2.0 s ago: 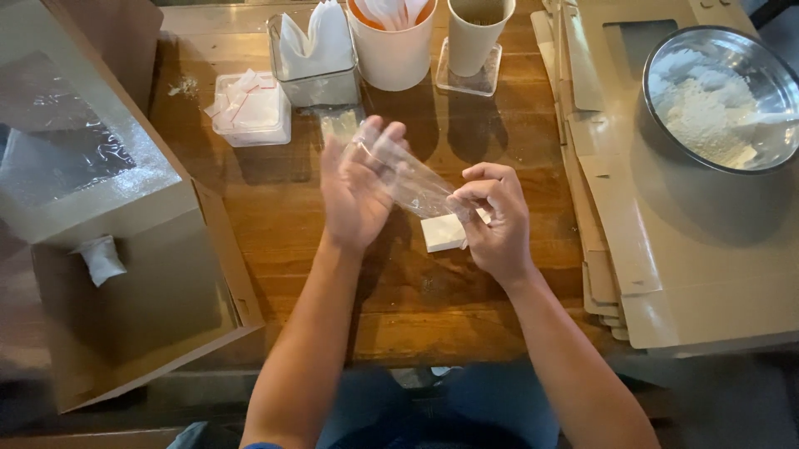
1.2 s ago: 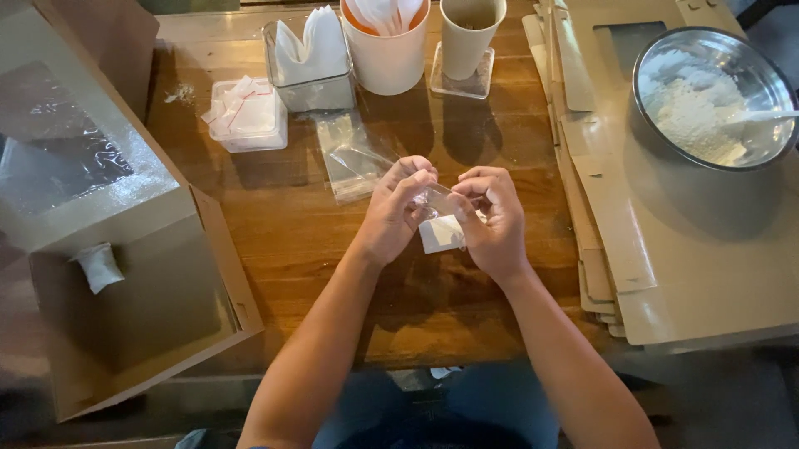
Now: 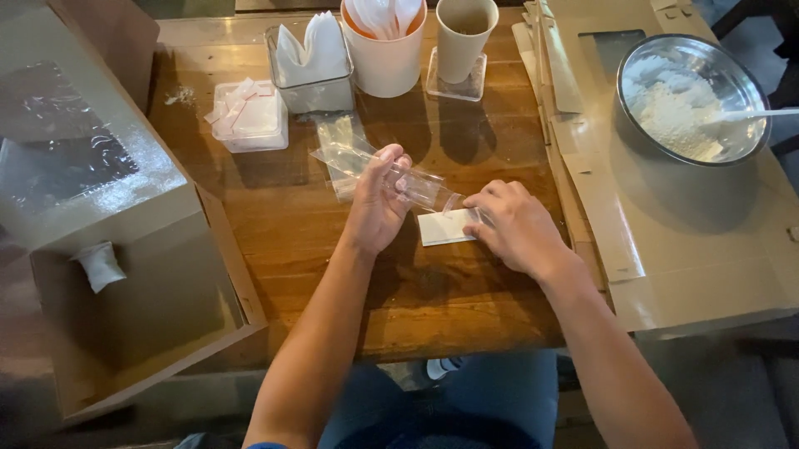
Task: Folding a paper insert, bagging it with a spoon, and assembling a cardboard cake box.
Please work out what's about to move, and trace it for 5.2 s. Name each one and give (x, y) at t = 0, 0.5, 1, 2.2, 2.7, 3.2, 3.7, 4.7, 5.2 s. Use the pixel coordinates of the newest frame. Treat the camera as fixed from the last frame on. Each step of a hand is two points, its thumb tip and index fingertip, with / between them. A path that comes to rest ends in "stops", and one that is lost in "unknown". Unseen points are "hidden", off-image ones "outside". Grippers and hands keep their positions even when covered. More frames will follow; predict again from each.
clear plastic sleeve bag: (385, 176) (384, 174) (381, 175) (383, 179) (388, 181) (402, 184) (407, 178) stops
folded white paper napkin: (464, 224) (466, 230) (491, 225) (474, 229) (450, 218) (434, 198) (432, 182) (417, 177) (419, 177)
left hand: (393, 152)/(398, 149) (391, 152)/(397, 148) (386, 151)/(391, 149) (387, 154)/(394, 147) (390, 154)/(402, 148) (382, 153)/(407, 140) (395, 159)/(412, 145) (413, 168)/(431, 147) (410, 166)/(431, 146)
right hand: (470, 230)/(466, 211) (467, 238)/(481, 226) (503, 229)/(500, 226) (485, 231)/(477, 228) (454, 217)/(455, 219) (455, 203)/(462, 190) (452, 201)/(468, 183) stops

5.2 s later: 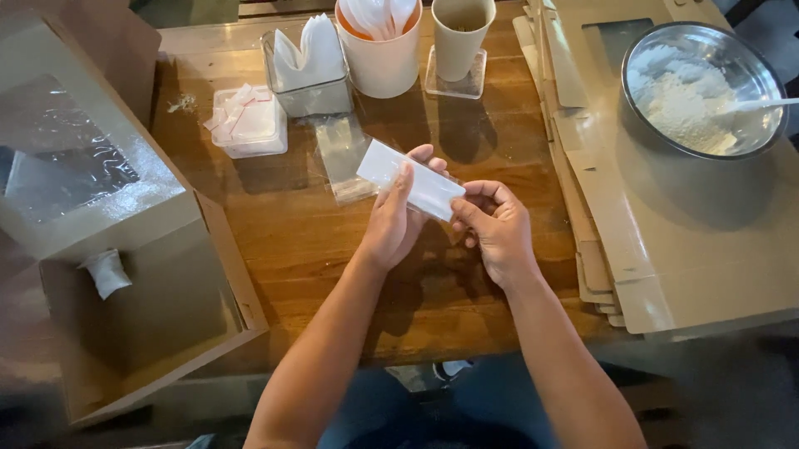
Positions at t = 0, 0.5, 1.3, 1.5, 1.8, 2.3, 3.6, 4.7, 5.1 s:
clear plastic sleeve bag: (403, 175) (402, 173) (396, 173) (391, 170) (392, 167) (464, 180) (427, 194) stops
folded white paper napkin: (411, 180) (404, 176) (386, 170) (376, 163) (376, 158) (450, 181) (426, 216) stops
white plastic spoon: hidden hidden hidden hidden hidden hidden (404, 10) outside (499, 79)
left hand: (407, 167)/(429, 146) (415, 171)/(440, 155) (405, 166)/(433, 150) (408, 167)/(434, 151) (419, 172)/(445, 158) (358, 160)/(454, 166) (439, 178)/(460, 171) (435, 179)/(457, 168) (438, 185)/(459, 173)
right hand: (456, 202)/(468, 188) (454, 201)/(468, 191) (465, 219)/(467, 174) (463, 224)/(465, 162) (453, 209)/(468, 159) (524, 187)/(524, 143) outside outside (545, 67)/(543, 56)

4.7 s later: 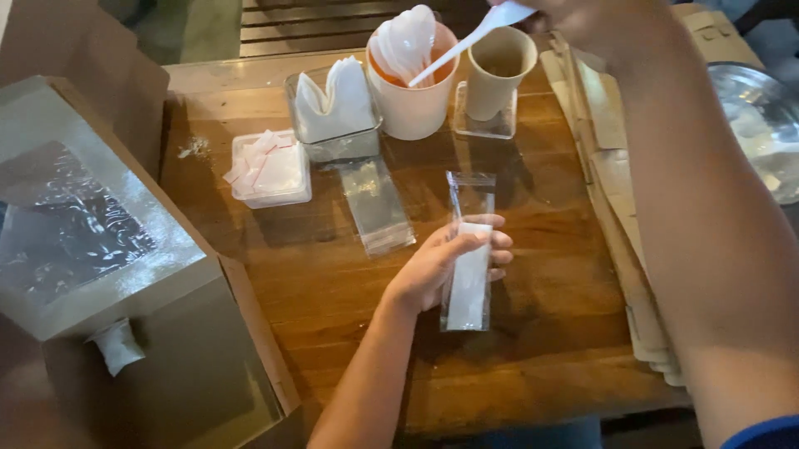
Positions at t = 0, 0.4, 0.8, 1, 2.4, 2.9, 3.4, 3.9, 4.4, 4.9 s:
clear plastic sleeve bag: (468, 252) (473, 259) (476, 272) (478, 269) (482, 273) (484, 273) (483, 274) (481, 271) (480, 271) (494, 278)
folded white paper napkin: (469, 277) (472, 284) (471, 297) (474, 295) (475, 298) (477, 300) (475, 299) (475, 298) (475, 297) (486, 304)
white plastic spoon: (472, 40) (556, 136) (559, 166) (564, 178) (538, 199) (535, 203) (547, 194) (515, 218) (506, 233) (577, 187)
left hand: (484, 239)/(502, 223) (489, 248)/(507, 229) (490, 273)/(515, 245) (492, 275)/(520, 249) (497, 280)/(523, 250) (490, 267)/(526, 251) (486, 275)/(523, 249) (485, 269)/(520, 246) (486, 267)/(520, 243) (507, 266)/(523, 256)
right hand: outside/(505, 13) (609, 125)/(609, 115) (614, 141)/(618, 112) (616, 148)/(617, 121) (580, 157)/(576, 144) (574, 160)/(568, 146) (596, 151)/(596, 135) (543, 174)/(539, 163) (532, 181)/(532, 173) (650, 147)/(644, 137)

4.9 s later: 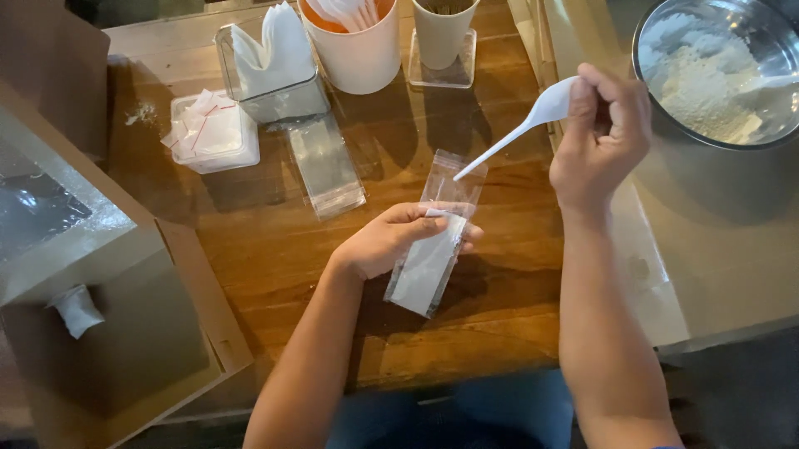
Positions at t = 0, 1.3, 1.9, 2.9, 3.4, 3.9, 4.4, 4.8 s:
clear plastic sleeve bag: (436, 236) (425, 230) (417, 219) (415, 220) (424, 209) stops
folded white paper napkin: (427, 262) (422, 254) (414, 246) (410, 244) (416, 238) stops
white plastic spoon: (514, 133) (435, 208) (420, 222) (414, 225) (421, 215) stops
left hand: (444, 223)/(469, 212) (426, 180)/(466, 199) (411, 164)/(449, 201) (431, 187)/(452, 186) (441, 205)/(452, 180) (423, 205)/(446, 184) stops
right hand: (586, 83)/(581, 73) (445, 152)/(453, 145) (436, 154)/(437, 163) (429, 181)/(432, 178) (439, 154)/(441, 135) (403, 17)/outside (428, 43)/(443, 35) (425, 51)/(446, 38)

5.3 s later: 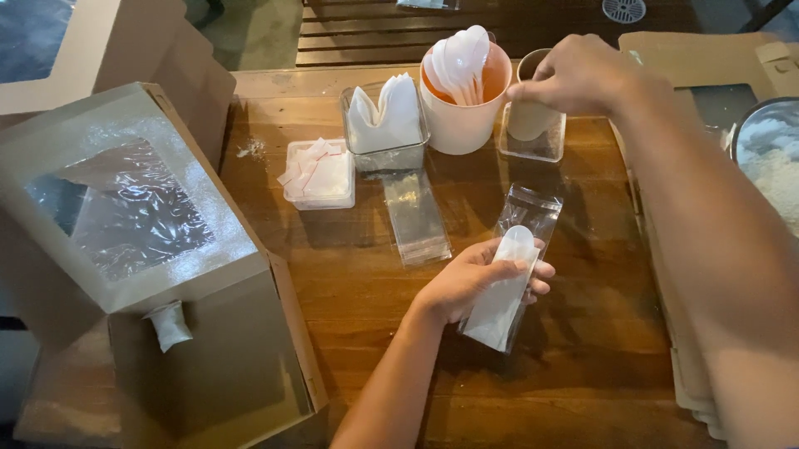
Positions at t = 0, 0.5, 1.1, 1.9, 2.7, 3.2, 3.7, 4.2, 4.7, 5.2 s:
clear plastic sleeve bag: (509, 269) (509, 271) (508, 269) (514, 275) (511, 278) (511, 283) (513, 286) (505, 290) (511, 285) (511, 286)
folded white paper napkin: (501, 294) (500, 294) (499, 293) (503, 299) (502, 301) (503, 306) (501, 307) (492, 310) (499, 308) (502, 310)
white plastic spoon: (506, 274) (504, 275) (504, 274) (509, 285) (509, 288) (508, 292) (506, 291) (499, 293) (502, 293) (506, 294)
wooden toothpick: hidden (549, 86) (570, 67) (571, 228) (556, 252) (546, 259) (536, 266) (528, 267) (520, 269) (519, 276)
left hand: (526, 267)/(539, 251) (525, 267)/(536, 253) (525, 264)/(537, 249) (529, 285)/(544, 256) (530, 286)/(545, 257) (531, 275)/(545, 263) (530, 274)/(543, 264) (527, 271)/(538, 250) (529, 268)/(540, 238) (527, 258)/(546, 239)
right hand: (505, 90)/(537, 108) (562, 72)/(545, 72) (593, 46)/(582, 42) (600, 211)/(588, 194) (575, 229)/(555, 217) (563, 236)/(541, 218) (539, 235)/(537, 213) (538, 235)/(528, 221) (546, 229)/(539, 211) (538, 236)/(533, 211)

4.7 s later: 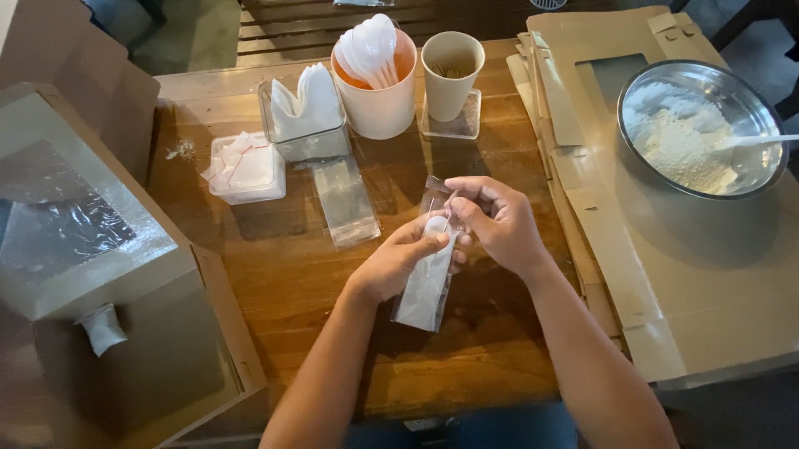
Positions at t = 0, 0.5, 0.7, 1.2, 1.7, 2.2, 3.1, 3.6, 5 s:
wooden toothpick: (442, 241) (439, 246) (436, 260) (432, 264) (431, 250) (431, 254) (432, 255) (431, 261) (424, 259)
left hand: (447, 238)/(459, 210) (443, 228)/(462, 210) (430, 217)/(456, 207) (425, 207)/(457, 199) (396, 198)/(427, 181) (420, 196)/(434, 187) (404, 195)/(421, 194) (420, 203)/(418, 197) (422, 200)/(421, 201)
right hand: (454, 199)/(448, 183) (448, 206)/(444, 184) (450, 213)/(438, 183) (450, 215)/(433, 182) (443, 202)/(444, 187) (441, 201)/(443, 198) (448, 205)/(436, 202) (452, 206)/(439, 199) (438, 199)/(437, 202)

